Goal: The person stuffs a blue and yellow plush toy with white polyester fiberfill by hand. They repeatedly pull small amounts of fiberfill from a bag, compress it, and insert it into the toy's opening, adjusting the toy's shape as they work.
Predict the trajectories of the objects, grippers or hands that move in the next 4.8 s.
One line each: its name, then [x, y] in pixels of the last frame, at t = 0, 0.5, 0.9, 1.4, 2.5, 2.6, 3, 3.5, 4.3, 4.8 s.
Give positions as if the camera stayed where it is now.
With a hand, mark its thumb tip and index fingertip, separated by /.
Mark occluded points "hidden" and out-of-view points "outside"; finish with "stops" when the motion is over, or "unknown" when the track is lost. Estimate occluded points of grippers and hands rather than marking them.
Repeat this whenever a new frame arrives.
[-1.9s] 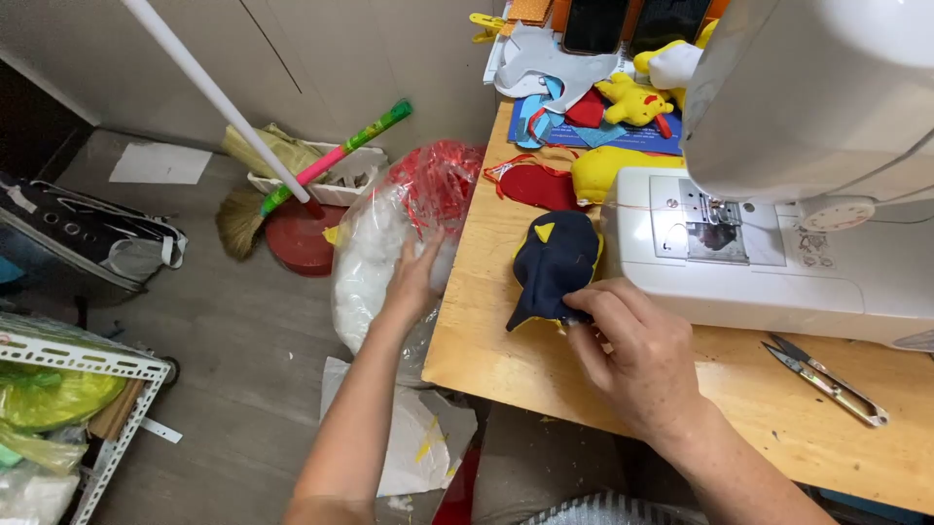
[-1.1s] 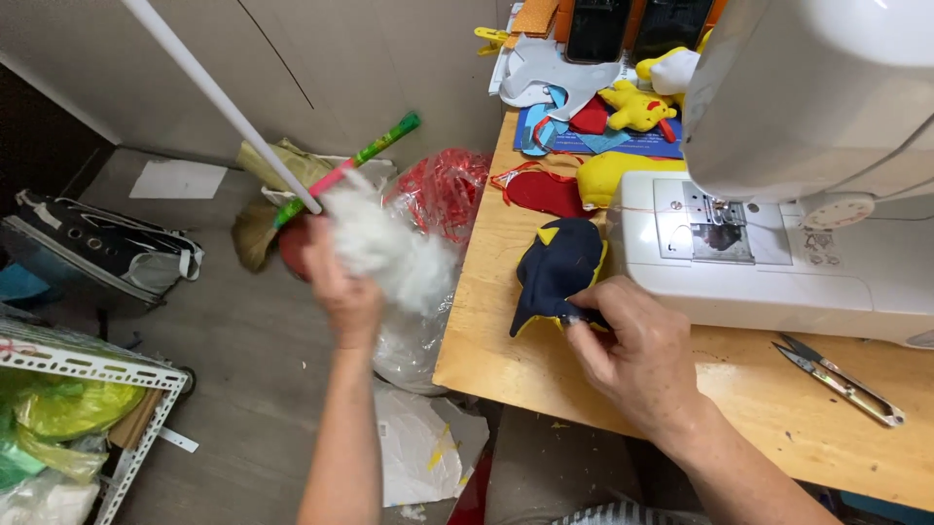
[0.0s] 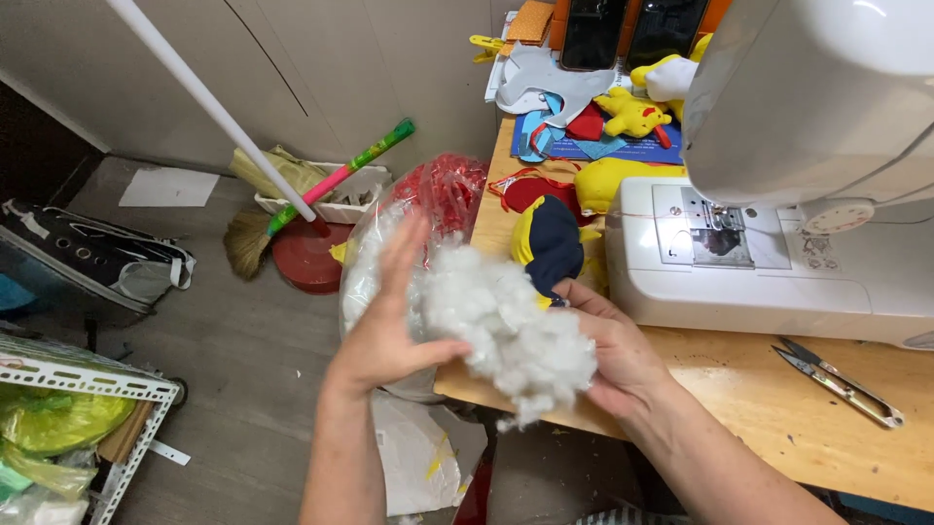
navy blue and yellow plush toy: [550, 245] [562, 238] [567, 236] [563, 230] [571, 262] [573, 258] [578, 254] [583, 250] [590, 250] [585, 244]
clump of white fiberfill: [511, 332] [553, 337] [528, 320] [530, 351] [555, 373] [561, 369] [562, 361] [574, 372] [566, 365] [573, 360]
left hand: [475, 352]/[427, 221] [386, 282]/[380, 251] [542, 349]/[456, 241] [504, 350]/[487, 304] [555, 337]/[534, 307] [560, 328]/[539, 302] [570, 325]/[534, 300] [559, 308]/[566, 313] [571, 329]/[559, 257] [568, 311]/[564, 266]
right hand: [548, 316]/[545, 302] [580, 307]/[574, 283] [559, 298]/[560, 284] [566, 292]/[554, 282] [561, 328]/[558, 324] [567, 326]/[562, 318] [588, 320]/[592, 321] [588, 311]/[587, 313] [605, 304]/[601, 300] [591, 303]/[590, 301]

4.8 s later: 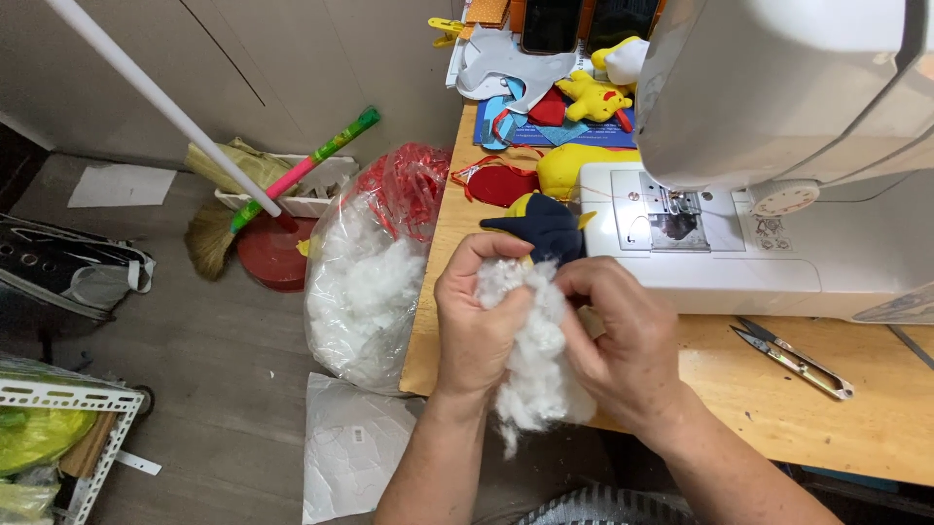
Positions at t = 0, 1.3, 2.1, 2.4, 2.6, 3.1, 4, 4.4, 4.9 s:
navy blue and yellow plush toy: [543, 230] [507, 239] [532, 231] [524, 228] [543, 221] [532, 226] [532, 225] [534, 227] [524, 233]
clump of white fiberfill: [534, 350] [578, 390] [507, 323] [513, 307] [525, 298] [530, 321] [527, 327] [531, 333] [510, 325]
left hand: [530, 300]/[523, 254] [538, 390]/[543, 348] [518, 321]/[499, 283] [515, 285]/[495, 292] [512, 313]/[535, 282] [533, 296]/[496, 259] [518, 270]/[517, 274] [534, 283]/[505, 269] [509, 276]/[485, 240]
right hand: [550, 292]/[549, 289] [539, 283]/[544, 287] [513, 302]/[523, 293] [527, 288]/[535, 286] [542, 282]/[546, 283] [556, 284]/[556, 278] [549, 281]/[532, 288] [557, 285]/[549, 282] [518, 306]/[514, 314]

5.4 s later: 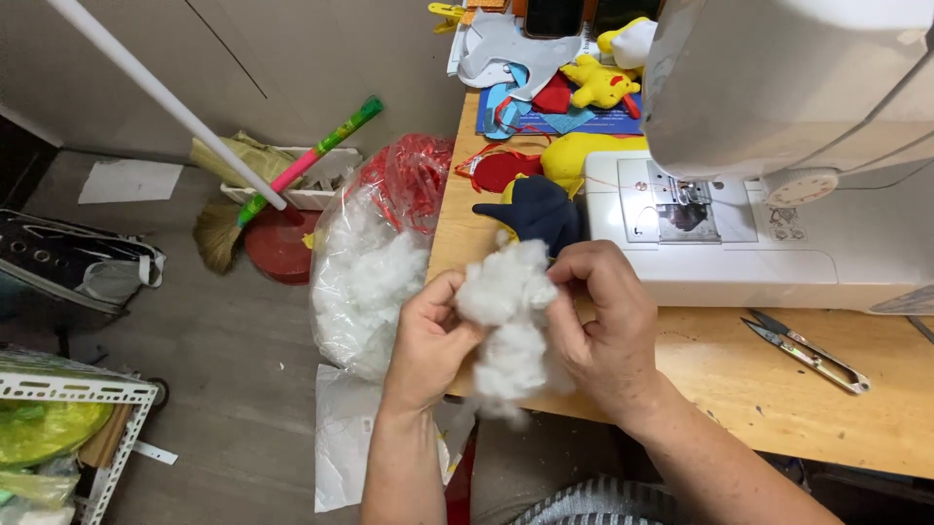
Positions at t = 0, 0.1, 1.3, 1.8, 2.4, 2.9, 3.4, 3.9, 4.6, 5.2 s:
navy blue and yellow plush toy: [537, 213] [535, 212] [538, 219] [533, 225] [526, 229] [538, 237] [535, 227] [531, 238] [535, 227] [538, 212]
clump of white fiberfill: [508, 321] [501, 328] [520, 331] [510, 337] [501, 368] [504, 355] [500, 362] [497, 386] [503, 357] [516, 322]
left hand: [506, 316]/[493, 292] [503, 316]/[493, 294] [535, 281]/[495, 239] [506, 272]/[490, 249] [498, 313]/[489, 265] [517, 273]/[488, 274] [489, 284]/[495, 251] [509, 279]/[492, 272] [514, 293]/[494, 277] [528, 382]/[475, 264]
right hand: [555, 275]/[555, 278] [554, 276]/[553, 280] [556, 283]/[569, 279] [527, 308]/[513, 305] [535, 294]/[522, 293] [530, 323]/[514, 307] [525, 306]/[507, 311] [520, 330]/[512, 338] [532, 304]/[535, 301] [549, 285]/[553, 293]

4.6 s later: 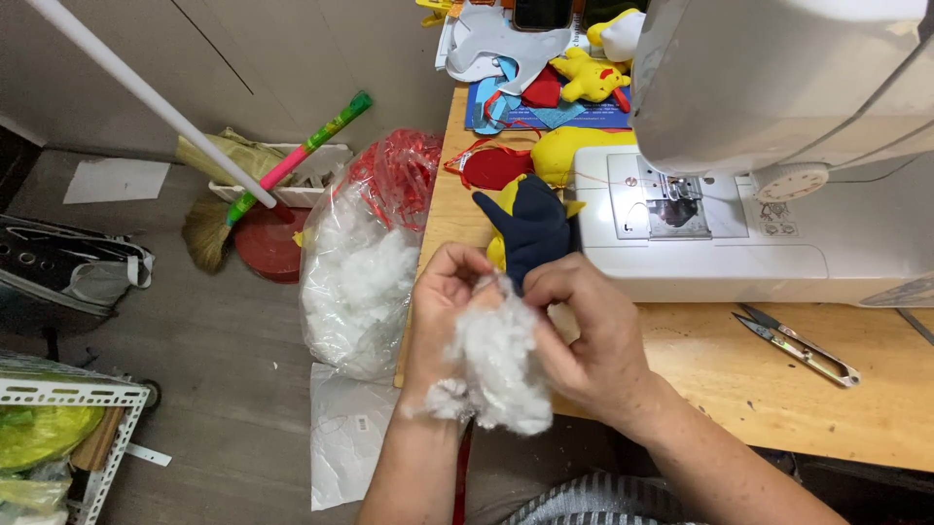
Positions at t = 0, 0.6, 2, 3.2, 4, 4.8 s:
clump of white fiberfill: [496, 359] [509, 324] [513, 334] [500, 333] [515, 350] [495, 339]
left hand: [508, 294]/[488, 277] [521, 385]/[467, 264] [512, 296]/[498, 288] [506, 296]/[482, 279] [515, 290]/[499, 286] [484, 319]/[474, 277]
right hand: [525, 305]/[528, 302] [542, 285]/[547, 294] [537, 303]/[530, 315] [532, 301]/[534, 302] [529, 306]/[520, 306] [527, 302]/[534, 308]

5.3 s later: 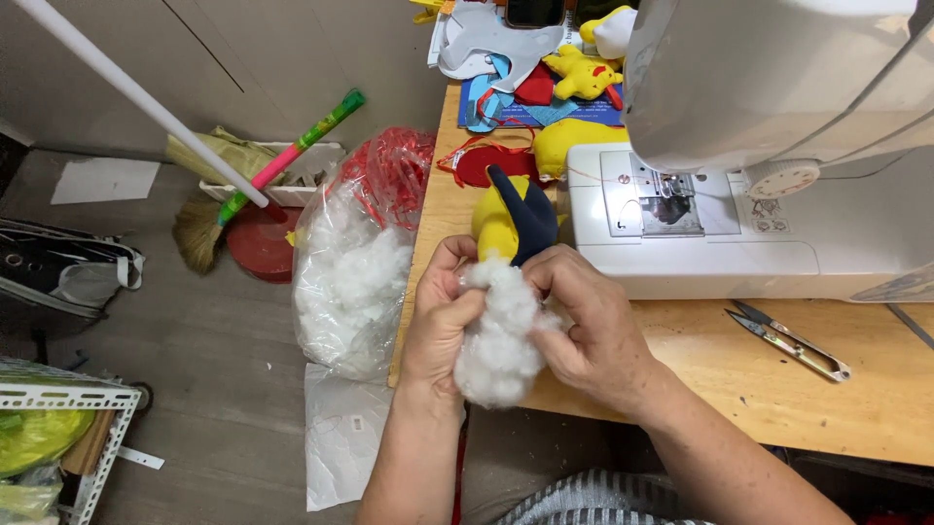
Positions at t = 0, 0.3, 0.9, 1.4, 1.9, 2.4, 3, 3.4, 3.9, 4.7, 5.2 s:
navy blue and yellow plush toy: [514, 219] [518, 225] [523, 213] [487, 217] [521, 220] [504, 216] [508, 216] [488, 219] [516, 217] [522, 223] [520, 210]
clump of white fiberfill: [499, 332] [483, 316] [497, 335] [491, 303] [486, 325] [482, 345] [485, 339] [461, 331] [483, 348] [497, 327] [498, 338]
left hand: [500, 291]/[474, 258] [499, 261]/[474, 264] [494, 284]/[499, 281] [495, 281]/[473, 289] [510, 307]/[493, 272] [430, 320]/[442, 269] [497, 274]/[486, 260] [520, 270]/[510, 250] [486, 290]/[476, 263] [495, 296]/[477, 261] [495, 286]/[491, 272]
right hand: [522, 305]/[530, 306] [494, 321]/[488, 330] [517, 302]/[505, 302] [520, 312]/[514, 317] [521, 322]/[517, 333] [540, 292]/[541, 289] [523, 311]/[531, 304] [499, 325]/[498, 325] [500, 314]/[494, 319] [513, 314]/[509, 319] [527, 301]/[513, 310]

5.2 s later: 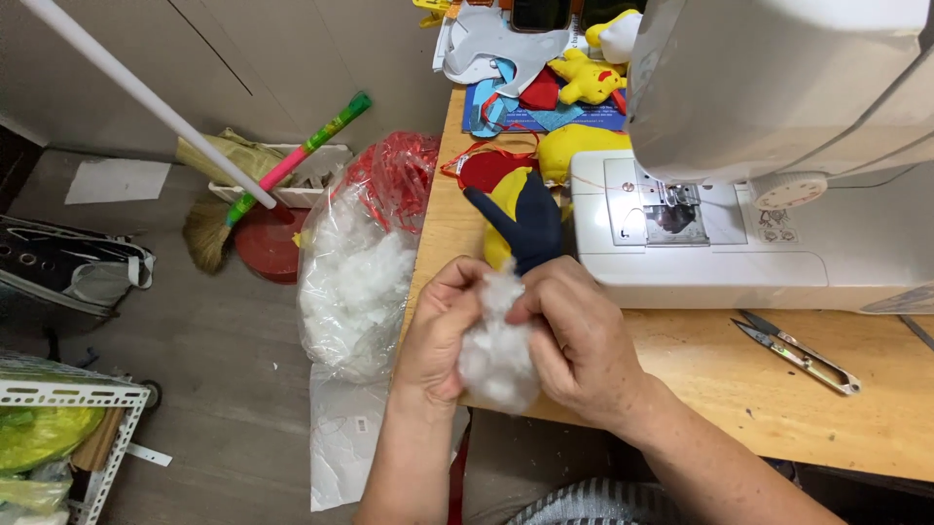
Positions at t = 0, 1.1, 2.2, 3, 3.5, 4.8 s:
navy blue and yellow plush toy: [521, 219] [527, 217] [493, 233] [498, 231] [518, 234] [526, 238]
left hand: [496, 294]/[492, 279] [468, 311]/[472, 288] [469, 318]/[469, 296] [497, 287]/[473, 300] [502, 316]/[487, 280] [505, 375]/[505, 299]
right hand: [527, 312]/[513, 321] [524, 300]/[530, 308] [507, 320]/[528, 318] [509, 345]/[514, 344] [518, 338]/[526, 327] [525, 337]/[528, 342]

